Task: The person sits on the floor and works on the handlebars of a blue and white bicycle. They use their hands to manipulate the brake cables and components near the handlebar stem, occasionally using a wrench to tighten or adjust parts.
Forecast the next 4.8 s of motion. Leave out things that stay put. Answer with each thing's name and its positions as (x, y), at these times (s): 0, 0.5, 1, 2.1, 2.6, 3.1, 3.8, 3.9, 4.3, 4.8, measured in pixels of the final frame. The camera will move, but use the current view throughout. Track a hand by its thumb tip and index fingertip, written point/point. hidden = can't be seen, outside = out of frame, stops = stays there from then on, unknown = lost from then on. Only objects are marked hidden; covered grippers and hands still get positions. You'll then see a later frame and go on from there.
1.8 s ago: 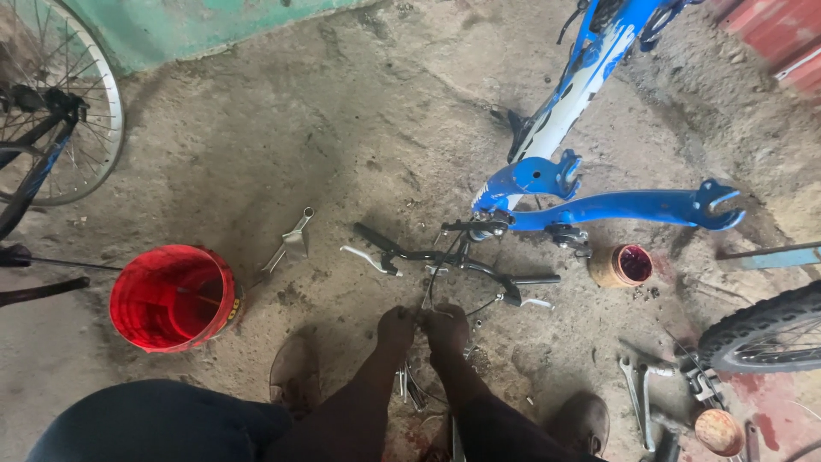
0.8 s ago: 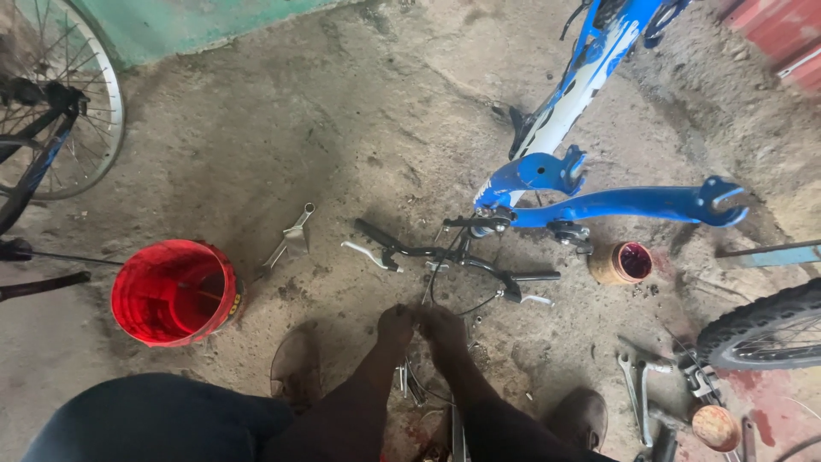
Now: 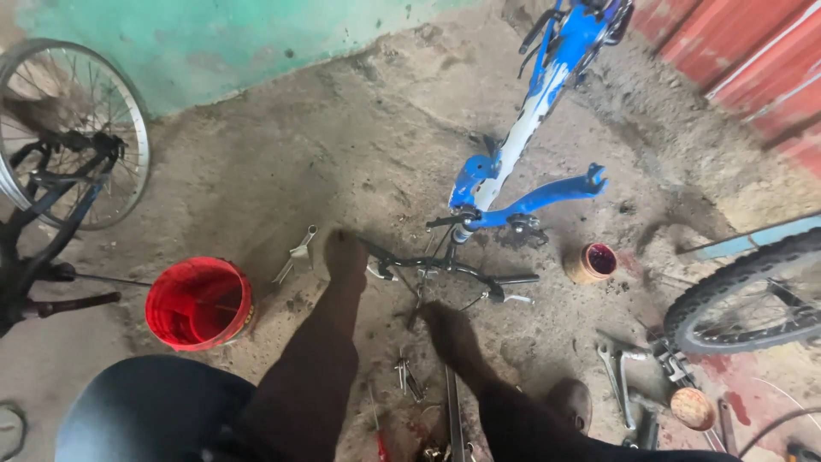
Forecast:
short coiled black brake cable: (410, 289) (467, 256) (443, 292) (462, 318) (455, 307) (453, 312) (459, 287) (456, 284) (460, 257) (448, 298)
left hand: (349, 232)/(358, 233) (416, 257)/(420, 267) (433, 273)/(430, 287) (460, 300)/(449, 293) (454, 275)/(462, 268) (443, 280)/(450, 282) (434, 238)/(437, 275) (419, 231)/(424, 265) (413, 219)/(438, 250) (442, 250)/(449, 273)
right hand: (426, 313)/(417, 321) (523, 266)/(518, 258) (448, 350)/(442, 342) (470, 303)/(468, 260) (464, 285)/(461, 282) (468, 299)/(481, 298) (486, 280)/(499, 291) (485, 282)/(496, 296) (502, 266)/(508, 290) (460, 283)/(444, 280)

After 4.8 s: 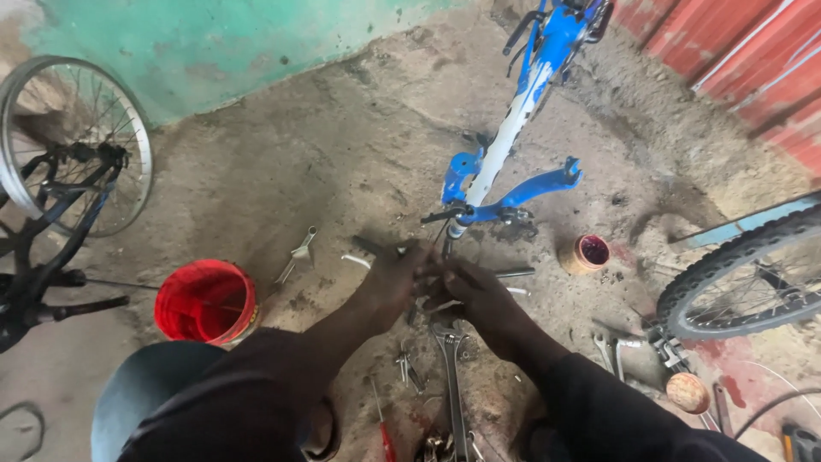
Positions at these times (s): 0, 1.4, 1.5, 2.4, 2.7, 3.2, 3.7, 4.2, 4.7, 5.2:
short coiled black brake cable: (436, 285) (371, 339) (401, 332) (424, 333) (430, 330) (402, 327) (393, 312) (396, 306) (402, 306) (404, 303)
left hand: (429, 240)/(436, 261) (346, 160)/(368, 172) (352, 164)/(374, 174) (396, 230)/(394, 236) (404, 279)/(397, 286) (392, 326)/(394, 326) (385, 308)/(391, 306) (390, 306)/(393, 301) stops
right hand: (448, 271)/(433, 269) (391, 332)/(383, 332) (417, 325)/(408, 324) (441, 335)/(441, 334) (429, 359)/(428, 351) (420, 315)/(425, 313) (404, 318)/(405, 312) (401, 309)/(395, 313) (412, 306)/(417, 302) (416, 299)/(416, 303)

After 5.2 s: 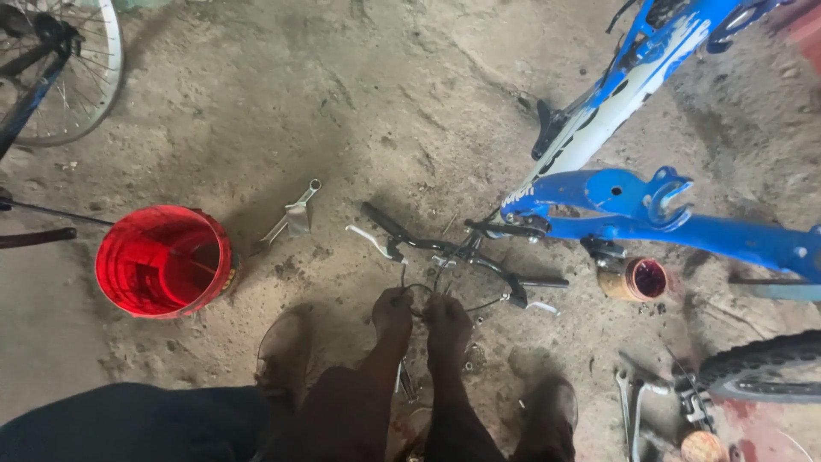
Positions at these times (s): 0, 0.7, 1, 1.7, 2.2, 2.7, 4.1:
left hand: (405, 292)/(401, 289) (415, 297)/(413, 296) (416, 297)/(415, 299) (420, 298)/(419, 299) (416, 300)/(418, 303) (417, 300)/(416, 303) (417, 309)/(421, 310)
right hand: (436, 297)/(434, 300) (441, 302)/(442, 305) (439, 301)/(441, 301) (431, 316)/(431, 320) (431, 313)/(433, 313) (437, 306)/(439, 304) (443, 313)/(444, 314)

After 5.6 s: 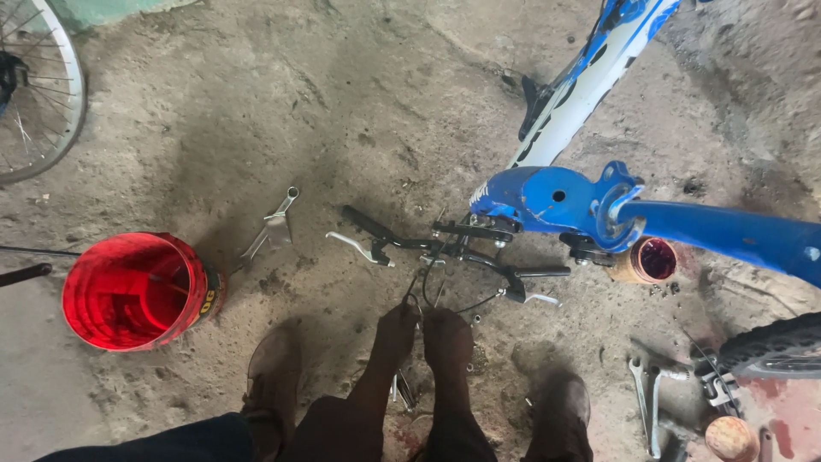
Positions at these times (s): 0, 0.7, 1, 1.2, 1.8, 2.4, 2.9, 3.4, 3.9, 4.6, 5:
right hand: (431, 319)/(430, 321) (422, 308)/(422, 305) (423, 309)/(420, 305) (434, 314)/(431, 315) (429, 313)/(433, 311) (457, 334)/(454, 329) (433, 316)/(438, 314) (434, 334)/(436, 321) (456, 351)/(441, 350) (435, 320)/(433, 317) (441, 342)/(447, 320)

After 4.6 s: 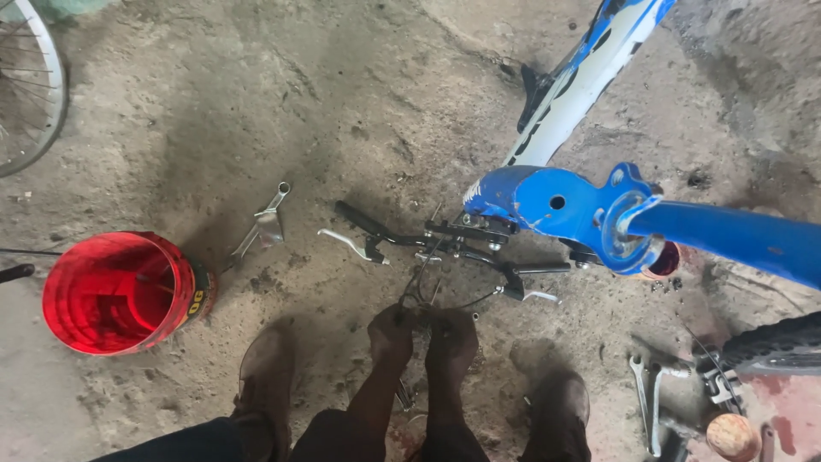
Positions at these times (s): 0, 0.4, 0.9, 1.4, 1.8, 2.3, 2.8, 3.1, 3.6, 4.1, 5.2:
short coiled black brake cable: (412, 300) (412, 303) (412, 298) (414, 309) (422, 314) (417, 288) (393, 306) (420, 285) (405, 280) (407, 309) (426, 288)
left hand: (412, 314)/(410, 315) (413, 316)/(415, 322) (398, 303)/(407, 310) (395, 306)/(402, 327) (416, 326)/(422, 327) (413, 297)/(421, 298) (390, 304)/(385, 293) (406, 301)/(398, 293) (391, 278)/(383, 271) (388, 310)/(398, 312) (411, 316)/(419, 314)
right hand: (434, 320)/(432, 316) (439, 342)/(447, 319) (460, 350)/(453, 332) (506, 297)/(497, 292) (517, 295)/(513, 270) (435, 314)/(433, 303) (469, 271)/(472, 273) (457, 278)/(462, 282) (454, 294)/(436, 283) (442, 281)/(438, 271) (509, 269)/(510, 257)

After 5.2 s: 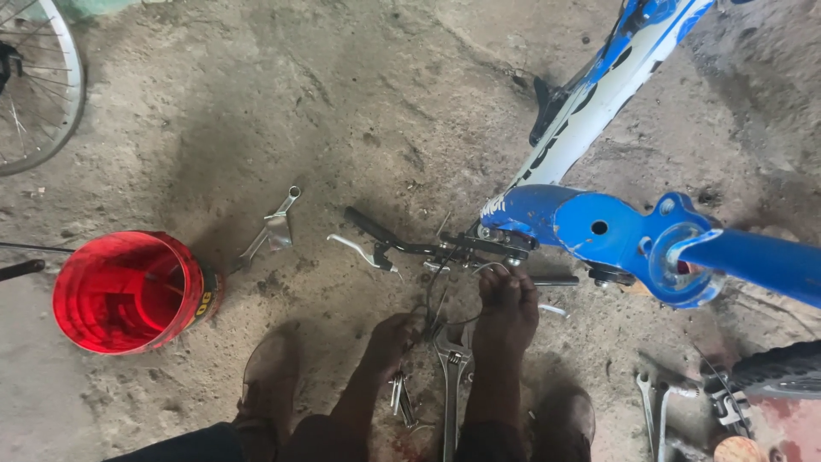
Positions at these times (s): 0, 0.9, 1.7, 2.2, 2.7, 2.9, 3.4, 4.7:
short coiled black brake cable: (430, 295) (406, 311) (405, 333) (398, 316) (400, 318) (402, 315) (421, 316) (432, 310)
left hand: (413, 323)/(421, 321) (394, 315)/(398, 317) (401, 322)/(403, 321) (405, 316)/(400, 304) (408, 316)/(411, 307) (411, 311)/(411, 304) (417, 316)/(423, 311) (429, 315)/(432, 303)
right hand: (513, 278)/(514, 265) (426, 295)/(421, 293) (411, 288)/(411, 286) (419, 289)/(412, 293) (415, 300)/(418, 296) (416, 312)/(428, 307) (463, 337)/(468, 334) (492, 332)/(490, 333)

